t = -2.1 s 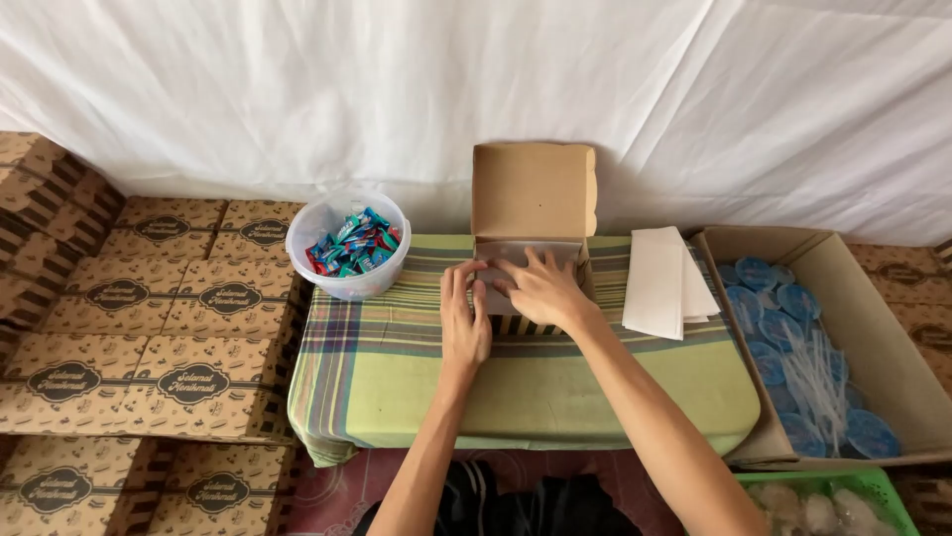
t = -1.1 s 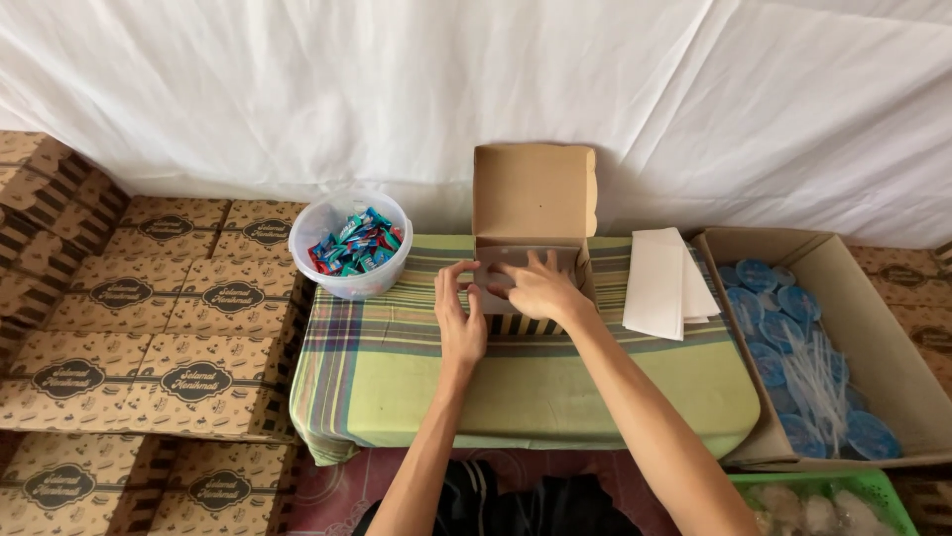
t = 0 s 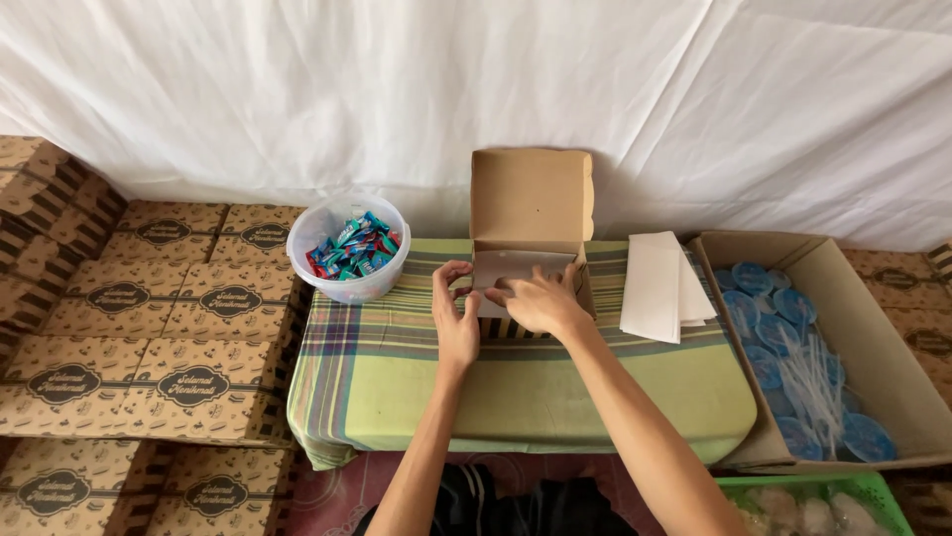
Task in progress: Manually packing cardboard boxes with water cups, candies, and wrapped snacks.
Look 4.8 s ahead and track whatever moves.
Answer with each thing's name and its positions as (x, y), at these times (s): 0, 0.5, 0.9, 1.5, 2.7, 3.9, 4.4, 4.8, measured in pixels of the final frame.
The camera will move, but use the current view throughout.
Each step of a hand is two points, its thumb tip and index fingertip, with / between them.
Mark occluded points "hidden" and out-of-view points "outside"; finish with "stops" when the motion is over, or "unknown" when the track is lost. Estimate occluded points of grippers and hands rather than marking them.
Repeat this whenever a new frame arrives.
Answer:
white paper liner: (521, 275) (516, 280) (511, 281) (511, 275) (527, 275) (562, 281) stops
left hand: (472, 293)/(467, 264) (471, 292)/(469, 263) (470, 291)/(471, 264) (471, 286)/(478, 264) (474, 289)/(480, 266) (496, 321)/(488, 278) stops
right hand: (486, 284)/(501, 289) (503, 284)/(515, 265) (521, 277)/(509, 246) (524, 271)/(512, 237) (523, 278)/(540, 291) (746, 371)/(765, 358) (754, 379)/(792, 354) (885, 316)/(873, 320)

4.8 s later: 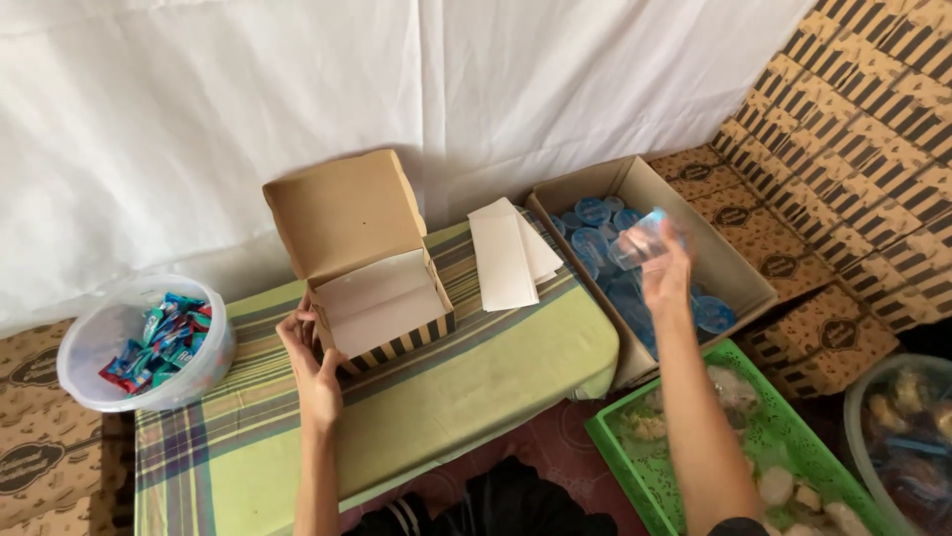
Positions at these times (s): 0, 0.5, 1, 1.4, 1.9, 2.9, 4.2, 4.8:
water cup with blue lid: (638, 243) (485, 253) (354, 316) (343, 325) stops
clear wrapped straw: hidden hidden hidden hidden hidden (652, 270) (486, 217) (340, 286)
left hand: (344, 360)/(316, 322) (336, 352)/(310, 324) (308, 330)/(310, 318) (299, 329)/(314, 299) (320, 328)/(322, 301) (323, 333)/(326, 301) (319, 329)/(320, 302) (311, 327)/(314, 300)
right hand: (670, 218)/(665, 223) (473, 236)/(479, 210) (329, 315)/(365, 287) (320, 327)/(353, 301) (371, 287)/(365, 270) (645, 306)/(657, 304) (491, 220)/(483, 221) (372, 280)/(367, 287)

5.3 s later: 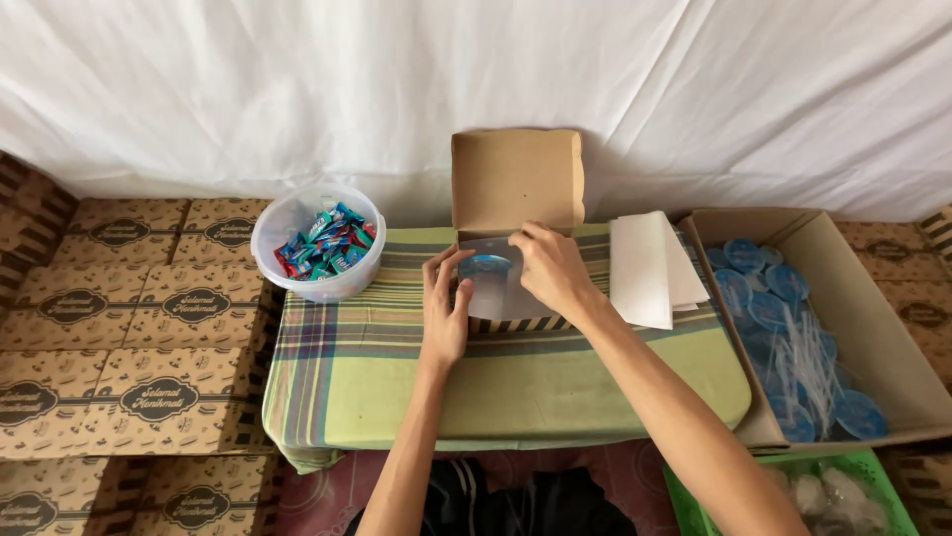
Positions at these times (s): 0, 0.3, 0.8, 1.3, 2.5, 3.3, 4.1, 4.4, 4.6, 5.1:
striped cardboard snack box with lid: (518, 232) (519, 233) (518, 235) (518, 236) (518, 236) (521, 238) (532, 237) (535, 237) (537, 240) (529, 247)
folded white napkin: (640, 271) (640, 271) (584, 279) (649, 265) (655, 236) (668, 256) stops
stack of white napkins: (684, 278) (684, 278) (684, 278) (684, 278) (638, 239) (657, 258) stops
left hand: (465, 275)/(475, 251) (469, 279)/(476, 252) (468, 276)/(476, 253) (469, 274)/(476, 252) (469, 276)/(476, 254) (472, 286)/(479, 259) (479, 291)/(485, 261) (481, 292)/(484, 260) (482, 293)/(488, 259) (472, 291)/(475, 264)
right hand: (524, 250)/(513, 249) (542, 238)/(540, 245) (586, 268)/(592, 241) (668, 280)/(679, 264) (634, 258)/(644, 225) (772, 339)/(755, 327) (827, 512)/(898, 504) outside/(898, 522) outside/(853, 534) outside

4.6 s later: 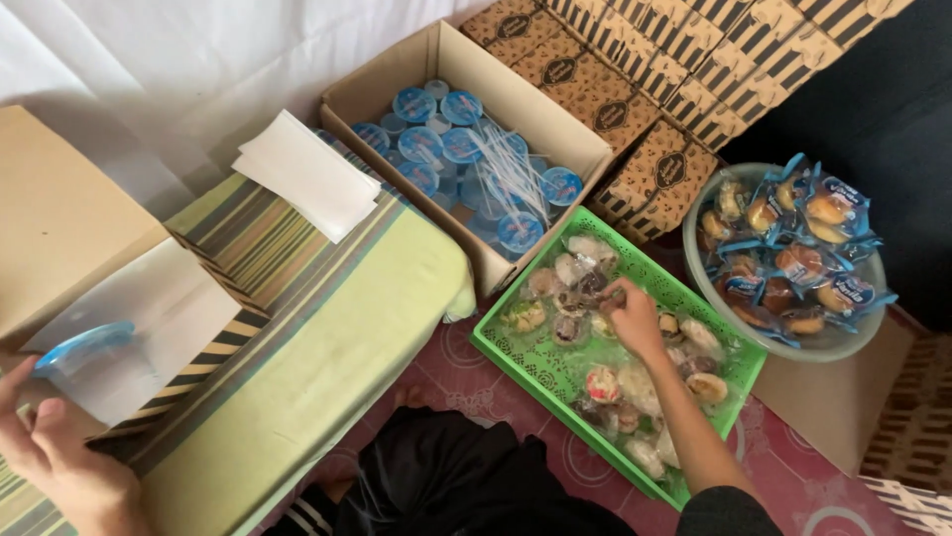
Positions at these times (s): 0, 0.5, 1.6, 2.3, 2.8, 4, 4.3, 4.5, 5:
striped cardboard snack box with lid: (89, 286) (102, 294) (72, 295) (73, 282) stops
wrapped yellow-green snack: hidden hidden (470, 275) (290, 367) (276, 365) (239, 367) (247, 375) (253, 356) (257, 360)
left hand: (56, 412)/(33, 359) (50, 414)/(39, 369) (49, 411)/(26, 367) (244, 373)/(238, 347) (216, 354)/(221, 357) (146, 359)/(156, 365) (168, 362)/(162, 359) (234, 405)/(205, 403) (215, 408)/(227, 416)
right hand: (611, 310)/(603, 297) (643, 297)/(651, 304) (493, 297)/(465, 238) (307, 402)/(290, 328) (293, 400)/(275, 325) (307, 358)/(315, 345) (278, 387)/(266, 312) (316, 329)/(280, 293) (333, 305)/(272, 298)

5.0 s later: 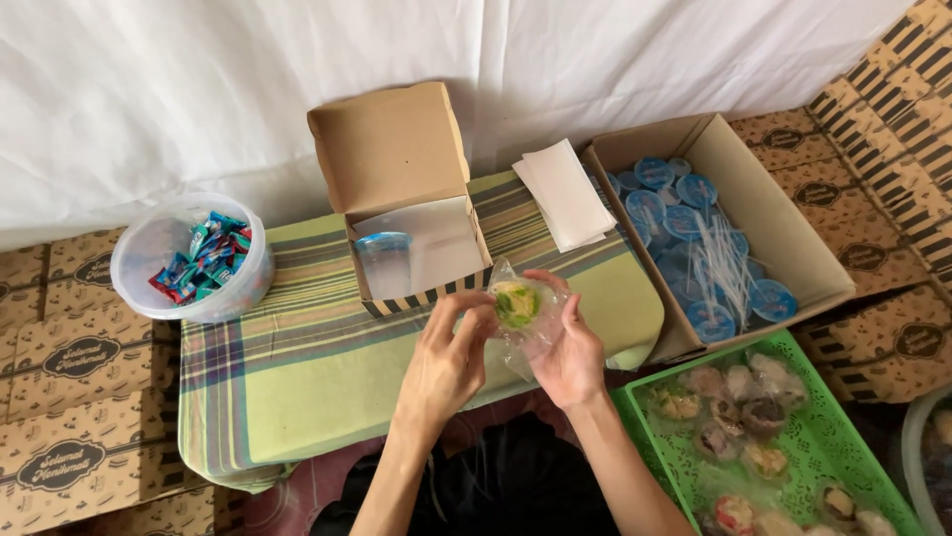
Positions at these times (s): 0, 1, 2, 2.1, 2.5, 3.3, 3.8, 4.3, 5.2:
wrapped yellow-green snack: (518, 304) (516, 334) (493, 307) (484, 300) (448, 254) (427, 250) (423, 268) stops
left hand: (484, 322)/(496, 331) (491, 315)/(484, 280) (458, 287)/(455, 260) (444, 277)/(436, 250) (409, 261)/(409, 239) (405, 258)/(408, 257) (401, 253)/(402, 235) (399, 254)/(396, 248) (399, 264)/(412, 272)
right hand: (581, 290)/(534, 266) (559, 302)/(518, 290) (511, 329)/(511, 282) (504, 313)/(508, 279) (488, 231)/(490, 230) (445, 212)/(449, 219) (445, 235)/(440, 242) (462, 231)/(457, 224) (460, 247)/(456, 255)

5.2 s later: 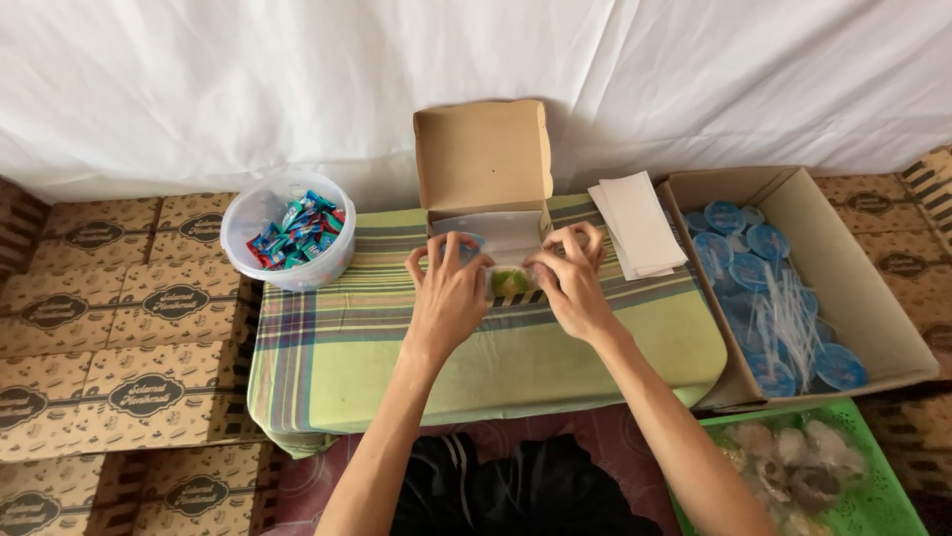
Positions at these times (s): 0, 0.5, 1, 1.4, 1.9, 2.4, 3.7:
left hand: (476, 268)/(486, 277) (490, 278)/(486, 267) (496, 291)/(493, 275) (498, 292)/(483, 284) (486, 291)/(487, 274) (489, 305)/(490, 284) (484, 311)/(484, 283)
right hand: (535, 262)/(529, 268) (535, 280)/(529, 272) (537, 281)/(536, 283) (535, 278)/(535, 281) (541, 283)/(525, 258) (540, 302)/(523, 277) (541, 303)/(537, 258)

